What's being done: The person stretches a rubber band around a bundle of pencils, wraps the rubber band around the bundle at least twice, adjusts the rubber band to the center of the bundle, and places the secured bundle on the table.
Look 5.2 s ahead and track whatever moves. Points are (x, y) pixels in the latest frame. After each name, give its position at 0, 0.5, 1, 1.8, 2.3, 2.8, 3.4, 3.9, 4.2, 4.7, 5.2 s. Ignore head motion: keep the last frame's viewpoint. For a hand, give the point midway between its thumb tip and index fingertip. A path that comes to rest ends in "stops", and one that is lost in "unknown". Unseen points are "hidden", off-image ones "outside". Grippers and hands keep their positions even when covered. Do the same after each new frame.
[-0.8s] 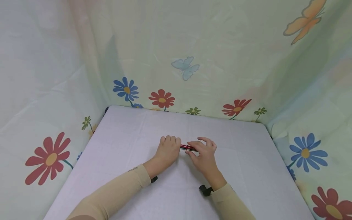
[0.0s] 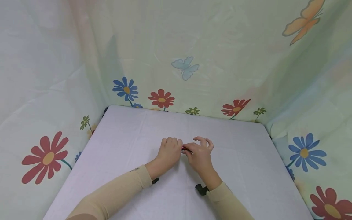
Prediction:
left hand: (186, 149) (183, 146) (183, 147) (182, 146) (184, 148) (184, 147) (182, 146) (183, 147) (184, 146) (180, 145) (177, 145)
right hand: (190, 148) (192, 148) (195, 147) (197, 148) (198, 150) (198, 148) (199, 149) (199, 149) (200, 150) (200, 147) (197, 149)

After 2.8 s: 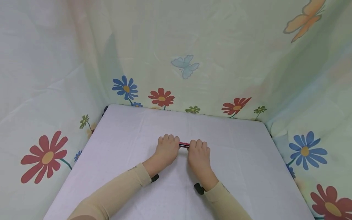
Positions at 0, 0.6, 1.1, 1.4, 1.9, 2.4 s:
small rubber band: (187, 145) (186, 145) (186, 146) (187, 147) (183, 145) (180, 146)
left hand: (184, 146) (182, 145) (183, 146) (184, 145) (180, 144) (177, 144)

